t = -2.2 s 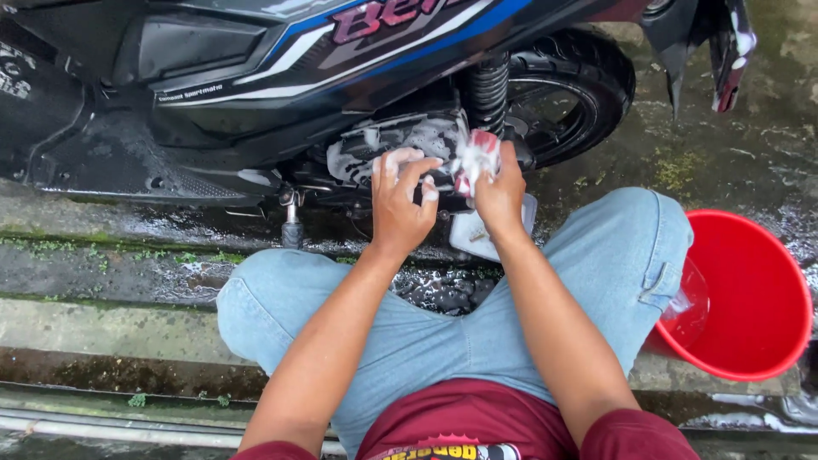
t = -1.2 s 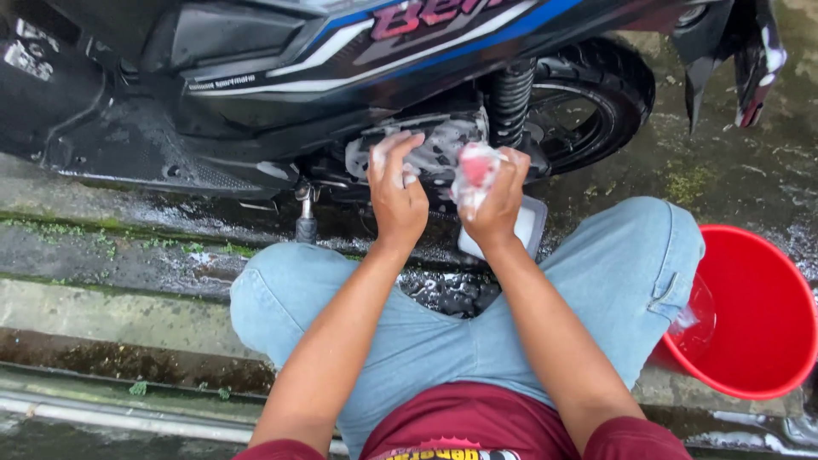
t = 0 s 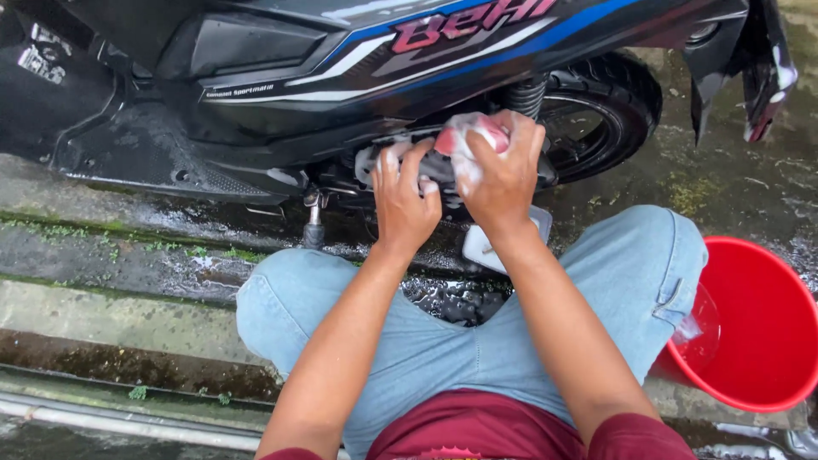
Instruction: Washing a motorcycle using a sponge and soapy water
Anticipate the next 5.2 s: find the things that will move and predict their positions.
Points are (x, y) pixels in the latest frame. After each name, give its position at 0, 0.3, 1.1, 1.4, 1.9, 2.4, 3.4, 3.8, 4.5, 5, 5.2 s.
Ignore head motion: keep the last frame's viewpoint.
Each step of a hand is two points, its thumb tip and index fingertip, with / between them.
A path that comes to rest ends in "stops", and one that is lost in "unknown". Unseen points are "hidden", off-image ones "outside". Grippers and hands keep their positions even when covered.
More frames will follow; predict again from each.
soapy pink sponge: (470, 141) (495, 144) (450, 121) (460, 115) (473, 108) (477, 115) (396, 193) (404, 205) (455, 217) (461, 216) (462, 218)
left hand: (426, 176)/(434, 139) (430, 173)/(437, 138) (388, 167)/(378, 138) (417, 164)/(403, 129) (437, 130)/(418, 115) (426, 139)/(414, 107) (393, 212)/(384, 200) (392, 217)/(381, 208) (444, 218)/(439, 202) (446, 222)/(443, 204) (439, 223)/(434, 210)
right hand: (458, 142)/(468, 138) (486, 149)/(495, 145) (438, 120)/(450, 119) (449, 139)/(454, 111) (458, 133)/(468, 95) (466, 134)/(481, 110) (407, 218)/(403, 206) (422, 224)/(420, 228) (487, 212)/(484, 206) (476, 213)/(479, 194) (478, 211)/(483, 193)

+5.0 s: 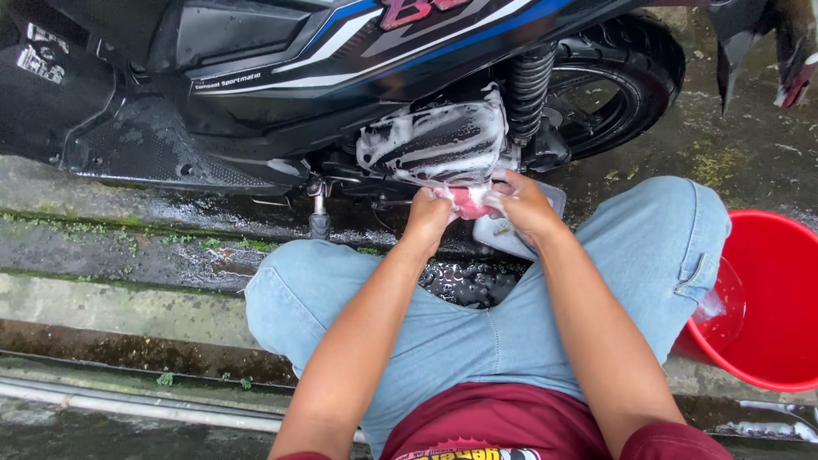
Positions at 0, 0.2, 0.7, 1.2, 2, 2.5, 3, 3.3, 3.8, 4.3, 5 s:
soapy pink sponge: (468, 201) (470, 203) (467, 201) (471, 202) (504, 180) (496, 187) (526, 172) (519, 174) (513, 160) (490, 170) (511, 169)
left hand: (453, 206)/(450, 188) (447, 208)/(442, 194) (457, 210)/(452, 204) (470, 209)/(457, 208) (475, 213)/(458, 198) (454, 206)/(446, 199) (457, 200)/(448, 200) (460, 200)/(452, 201) (459, 191)/(453, 194) (459, 187)/(455, 190) (455, 193)/(452, 193)
right hand: (483, 197)/(487, 178) (485, 195)/(492, 177) (488, 186)/(488, 177) (494, 184)/(491, 178) (488, 197)/(508, 168) (491, 203)/(500, 184) (518, 180)/(538, 162) (506, 189)/(522, 166) (510, 183)/(517, 156) (487, 194)/(505, 163) (499, 187)/(514, 167)

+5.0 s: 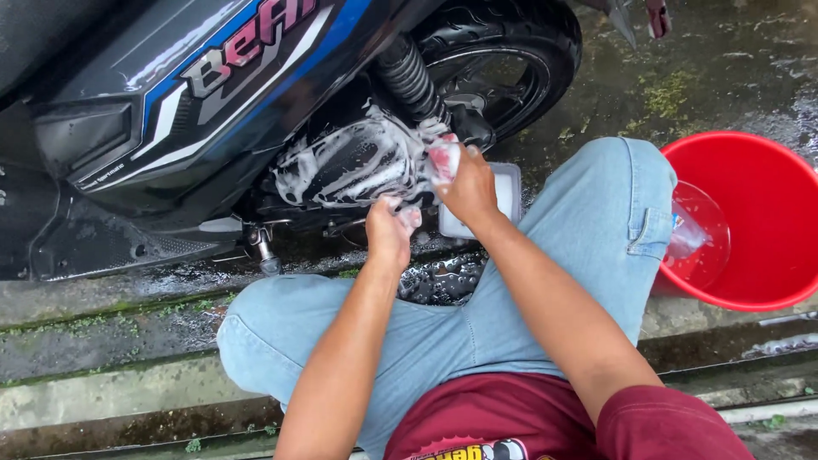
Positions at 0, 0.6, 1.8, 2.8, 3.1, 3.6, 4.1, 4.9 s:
soapy pink sponge: (442, 160) (447, 170) (436, 203) (343, 212) (362, 209) (342, 211) (354, 204) (341, 207)
left hand: (395, 199)/(393, 200) (389, 205)/(393, 204) (421, 198)/(417, 193) (337, 211)/(323, 202) (356, 207)/(344, 195) (341, 209)/(321, 201) (342, 204)/(334, 198) (317, 201)/(314, 196)
right hand: (436, 180)/(445, 157) (435, 191)/(447, 166) (431, 185)/(430, 191) (418, 189)/(416, 184) (416, 214)/(411, 197) (419, 212)/(413, 196) (418, 210)/(412, 197) (411, 210)/(404, 197)

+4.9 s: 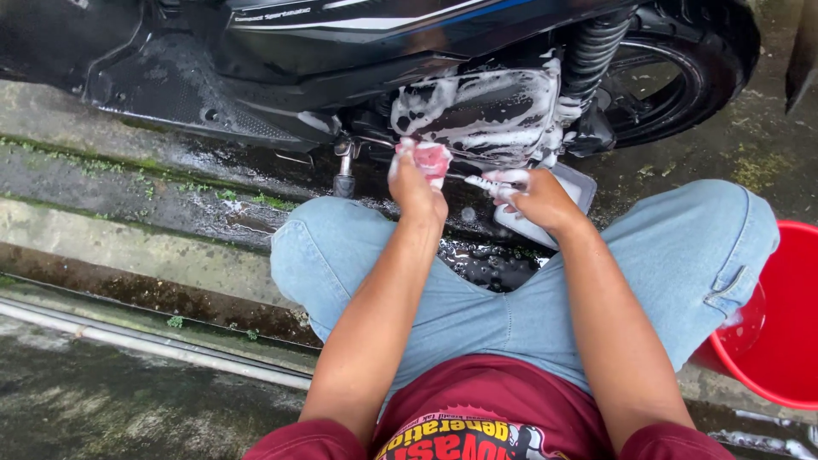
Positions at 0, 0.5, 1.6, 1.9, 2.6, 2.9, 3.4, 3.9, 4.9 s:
soapy pink sponge: (424, 161) (439, 167) (423, 160) (441, 169) (464, 177) (449, 172) (459, 177) stops
left hand: (407, 145)/(402, 139) (435, 162)/(427, 147) (419, 154)/(401, 146) (426, 160)/(418, 154) (465, 176)/(454, 168) (464, 185)/(435, 159) (470, 195)/(456, 176) (456, 202)/(454, 172) (459, 204)/(452, 173)
right hand: (498, 192)/(492, 177) (500, 193)/(490, 180) (487, 191)/(488, 167) (484, 196)/(484, 172) (488, 179)/(491, 176) (486, 176)/(489, 175) (485, 171)/(495, 176) (487, 171)/(491, 177) (496, 191)/(507, 197)

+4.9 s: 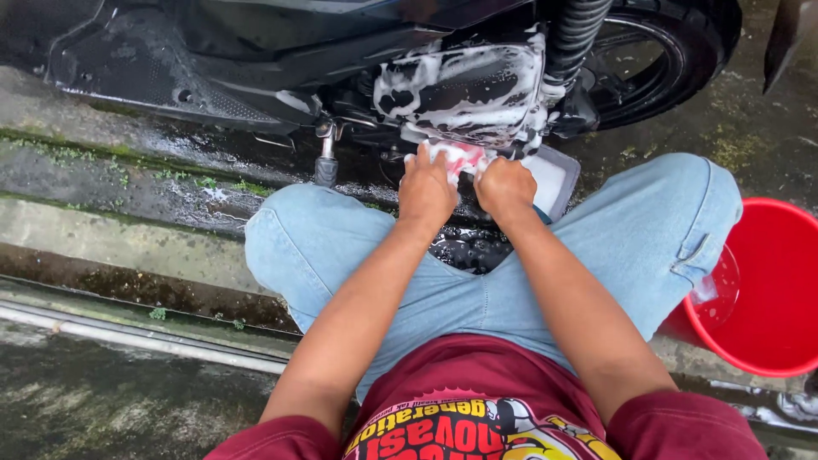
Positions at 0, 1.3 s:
soapy pink sponge: (455, 156) (434, 157)
left hand: (449, 187)/(441, 155) (435, 183)/(414, 152)
right hand: (487, 173)/(498, 179) (486, 184)/(488, 205)

